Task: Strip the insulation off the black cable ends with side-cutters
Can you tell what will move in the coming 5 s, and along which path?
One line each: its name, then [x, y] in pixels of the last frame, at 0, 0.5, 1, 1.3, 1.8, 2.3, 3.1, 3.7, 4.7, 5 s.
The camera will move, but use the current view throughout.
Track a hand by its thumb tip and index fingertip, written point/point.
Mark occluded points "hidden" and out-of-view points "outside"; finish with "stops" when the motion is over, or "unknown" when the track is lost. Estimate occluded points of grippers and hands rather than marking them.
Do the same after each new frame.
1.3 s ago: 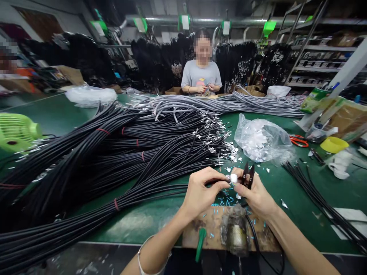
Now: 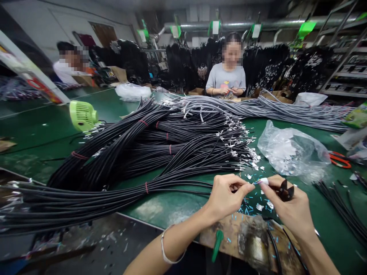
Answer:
black side-cutters: [285, 191] [280, 192] [276, 193] [271, 201] [276, 181] [254, 197] [265, 191] [275, 186] [281, 188] [277, 190]
black cable: [235, 188] [236, 189] [239, 187] [239, 189] [231, 180] [230, 195] [235, 201] hidden hidden hidden
black cable: hidden hidden hidden hidden hidden hidden [195, 152] [236, 176] [242, 187] [243, 183]
left hand: [253, 186]/[252, 191] [256, 188]/[254, 189] [253, 186]/[249, 189] [250, 183]/[246, 188] [231, 179]/[232, 177] [216, 172]/[217, 172] [197, 154]/[196, 150] [247, 177]/[252, 176] [250, 186]/[254, 184] [249, 184]/[254, 175]

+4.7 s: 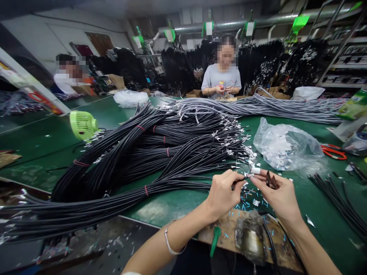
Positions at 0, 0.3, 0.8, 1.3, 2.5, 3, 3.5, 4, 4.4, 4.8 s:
black side-cutters: [272, 182] [269, 184] [263, 178] [271, 189] [267, 186] [265, 187] [268, 187] [271, 185] [265, 189] [256, 201]
black cable: [235, 183] [237, 180] [229, 176] [235, 185] [227, 179] [226, 179] [225, 178] [234, 181] [231, 186] [226, 176]
left hand: [243, 181]/[247, 180] [242, 180]/[247, 171] [242, 175]/[242, 180] [243, 181]/[246, 180] [242, 177]/[242, 179] unknown
right hand: [251, 178]/[251, 172] [252, 180]/[253, 170] [253, 177]/[256, 171] [251, 179]/[256, 170] [252, 179]/[249, 176] [250, 179]/[249, 176] [253, 178]/[252, 176] [251, 181]/[253, 185] [251, 186]/[248, 188] [252, 189]/[244, 184]

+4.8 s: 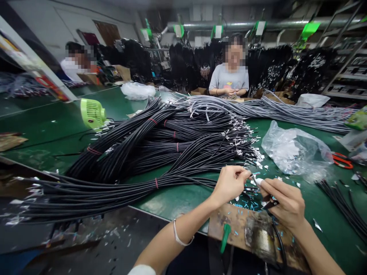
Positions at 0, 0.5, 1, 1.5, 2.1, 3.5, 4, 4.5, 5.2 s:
black side-cutters: [271, 202] [283, 189] [284, 189] [286, 185] [282, 193] [281, 182] [278, 184] [285, 183] [290, 180]
black cable: [240, 175] [241, 178] [243, 181] [252, 186] [247, 183] [246, 182] [245, 182] [243, 183] [240, 177]
left hand: [249, 171]/[252, 181] [257, 179]/[256, 178] [261, 186]/[259, 184] [253, 182]/[258, 188] [253, 179]/[258, 183] [263, 185]/[263, 185] [256, 180]/[258, 189] [256, 179]/[257, 190] [259, 176]/[255, 183]
right hand: [266, 190]/[259, 185] [264, 182]/[265, 186] [263, 182]/[265, 186] [264, 182]/[264, 189] [267, 185]/[259, 179] [267, 184]/[265, 184] [263, 182]/[263, 183] [264, 180]/[267, 179] [272, 176]/[271, 174]

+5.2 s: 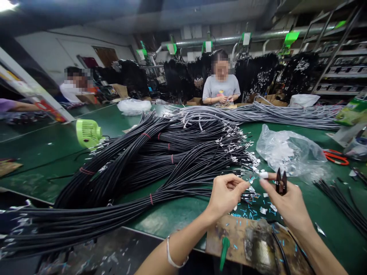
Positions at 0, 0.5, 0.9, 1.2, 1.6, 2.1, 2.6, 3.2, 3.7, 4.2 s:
black side-cutters: [281, 183] [283, 186] [283, 187] [281, 184] [283, 184] [275, 206] [285, 188] [281, 190] [282, 192] [284, 194]
black cable: [232, 185] [235, 186] [235, 190] [237, 192] [237, 194] [236, 191] [237, 194] [235, 189] [237, 190] [233, 186]
left hand: [250, 182]/[247, 189] [253, 184]/[248, 193] [250, 184]/[247, 190] [251, 187]/[248, 193] [250, 189]/[249, 194] [248, 185]/[245, 194] [251, 188]/[247, 196] [253, 188]/[246, 191] [255, 192]/[248, 193] [252, 189]/[247, 189]
right hand: [263, 180]/[263, 179] [259, 185]/[258, 173] [256, 183]/[260, 174] [255, 183]/[256, 174] [256, 184]/[256, 174] [255, 193]/[255, 182] [258, 183]/[262, 170] [257, 183]/[258, 173] [257, 187]/[259, 175] [259, 187]/[262, 172]

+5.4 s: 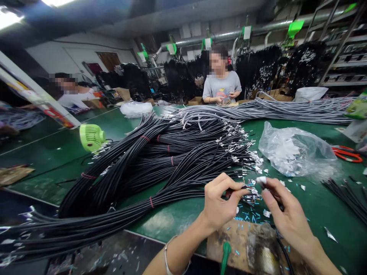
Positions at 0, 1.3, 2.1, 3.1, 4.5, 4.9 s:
black side-cutters: [276, 199] [278, 205] [278, 200] [290, 182] [285, 195] [282, 194]
black cable: [231, 192] [233, 194] [238, 196] [233, 194] [235, 193] [236, 193]
left hand: [246, 187]/[244, 192] [243, 187]/[247, 202] [251, 193]/[250, 194] [252, 192]/[250, 197] stops
right hand: [263, 191]/[258, 183] [258, 196]/[255, 194] [257, 193]/[260, 193] [276, 177]/[272, 183] [258, 192]/[259, 180] [257, 192]/[256, 176]

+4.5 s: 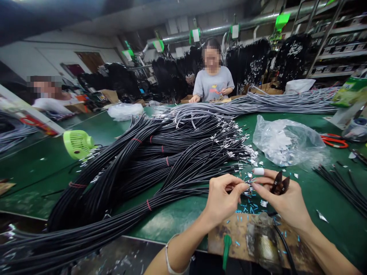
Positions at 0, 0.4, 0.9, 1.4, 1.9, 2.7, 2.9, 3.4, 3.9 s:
black side-cutters: [279, 184] [277, 184] [257, 191] [268, 186] [273, 182] [268, 188] [268, 189] [269, 188] [276, 183]
black cable: hidden hidden hidden [241, 176] [239, 185] [231, 182] [231, 184] [228, 182] [233, 186]
left hand: [246, 184]/[246, 190] [248, 184]/[247, 192] [230, 180]/[233, 182] [243, 179]/[247, 171] [244, 183]/[249, 179] [244, 178]/[244, 178] [244, 179]/[244, 178] [242, 177]/[246, 181] [245, 181]/[248, 185]
right hand: [254, 184]/[254, 172] [253, 184]/[251, 169] [254, 191]/[243, 183] [253, 183]/[253, 181] [253, 182]/[257, 175] [251, 184]/[246, 179] [250, 183]/[246, 178] [251, 183]/[247, 179] [252, 182]/[255, 186]

